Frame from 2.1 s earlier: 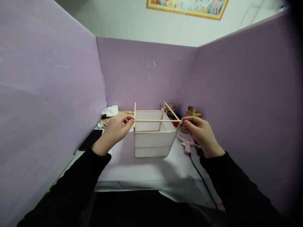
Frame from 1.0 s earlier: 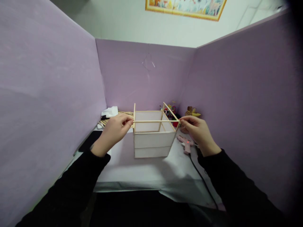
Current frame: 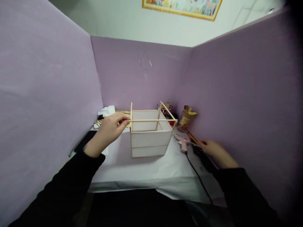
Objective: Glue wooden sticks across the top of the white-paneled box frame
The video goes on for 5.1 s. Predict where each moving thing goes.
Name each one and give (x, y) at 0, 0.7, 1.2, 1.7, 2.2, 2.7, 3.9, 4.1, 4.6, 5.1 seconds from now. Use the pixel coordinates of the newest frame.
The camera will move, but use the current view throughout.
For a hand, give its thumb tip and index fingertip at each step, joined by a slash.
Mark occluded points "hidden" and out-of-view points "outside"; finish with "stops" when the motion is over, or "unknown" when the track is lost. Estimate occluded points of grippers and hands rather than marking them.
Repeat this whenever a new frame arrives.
thin wooden stick: (152, 120) (152, 120) (152, 121) (152, 119) (152, 120) (151, 120) (118, 119) (115, 118) (117, 119) (117, 120)
pink hot glue gun: (183, 142) (181, 142) (194, 127) (200, 125) (205, 123) (197, 122) (198, 123) (198, 123) (198, 123) (205, 125)
left hand: (129, 120)/(130, 122) (118, 118)/(121, 117) (127, 121)/(129, 119) (126, 121)/(128, 119) (127, 121)/(128, 117) (127, 121)/(129, 118) (114, 139)/(114, 139) stops
right hand: (195, 143)/(199, 148) (179, 145)/(182, 148) (190, 136)/(192, 134) unknown

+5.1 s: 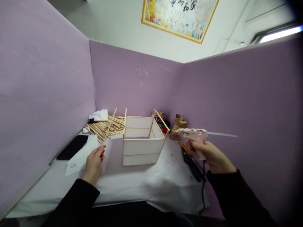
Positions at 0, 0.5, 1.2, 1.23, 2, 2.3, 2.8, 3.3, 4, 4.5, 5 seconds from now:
thin wooden stick: (110, 125) (109, 126) (109, 127) (109, 127) (109, 127) (109, 126) (107, 119) (130, 122) (144, 125) stops
pink hot glue gun: (195, 136) (149, 134) (145, 133) (144, 133) (146, 134) (148, 137) (186, 150) (173, 159) stops
left hand: (106, 146)/(105, 147) (104, 148)/(105, 148) (104, 147)/(105, 148) (104, 147)/(105, 148) (104, 147)/(105, 148) (104, 147)/(104, 148) (94, 143)/(95, 140) (99, 129)/(103, 126) (119, 125)/(123, 123) (120, 125)/(124, 122) (117, 127)/(123, 124)
right hand: (188, 143)/(191, 150) (141, 143)/(143, 141) (138, 141)/(144, 145) (138, 141)/(145, 145) (138, 141)/(145, 144) (142, 148)/(146, 149) (186, 147)/(187, 158) (179, 145)/(177, 145) (178, 130)/(174, 129) (178, 132)/(173, 128) (174, 133)/(169, 128)

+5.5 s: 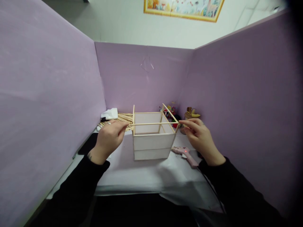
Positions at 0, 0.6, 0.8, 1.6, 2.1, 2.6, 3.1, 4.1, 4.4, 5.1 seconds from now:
thin wooden stick: (153, 124) (153, 124) (153, 124) (153, 123) (153, 123) (153, 123) (153, 124) (153, 124) (153, 125) (156, 144)
left hand: (126, 126)/(129, 124) (125, 127)/(129, 125) (125, 127)/(130, 125) (125, 126)/(130, 124) (125, 126)/(130, 125) (127, 127)/(129, 122) (131, 129)/(131, 125) (132, 129)/(131, 125) (130, 131)/(124, 120) (132, 150)/(132, 148)
right hand: (185, 127)/(179, 123) (186, 127)/(178, 123) (186, 127)/(179, 123) (180, 127)/(178, 123) (181, 126)/(178, 124) (180, 126)/(178, 123) (180, 125)/(178, 124) (180, 124)/(178, 123) (182, 128)/(186, 118) (180, 147)/(179, 146)

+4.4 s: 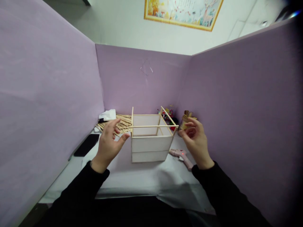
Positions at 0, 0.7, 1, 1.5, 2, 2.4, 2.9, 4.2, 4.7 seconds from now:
thin wooden stick: (152, 127) (154, 146) (158, 163) (158, 168) (158, 170) (158, 170) (157, 171) (156, 158) (152, 121)
left hand: (129, 133)/(123, 122) (130, 151)/(131, 150) (130, 164)/(131, 160) (118, 173)/(120, 161) (122, 172)/(124, 169) (121, 171)/(124, 164) (121, 175)/(120, 153) (127, 173)/(115, 148) (126, 155)/(122, 142)
right hand: (180, 130)/(184, 121) (177, 149)/(176, 148) (182, 162)/(182, 157) (187, 166)/(188, 161) (187, 168)/(188, 162) (187, 168)/(187, 163) (187, 168)/(187, 163) (184, 158)/(184, 153) (180, 147)/(180, 143)

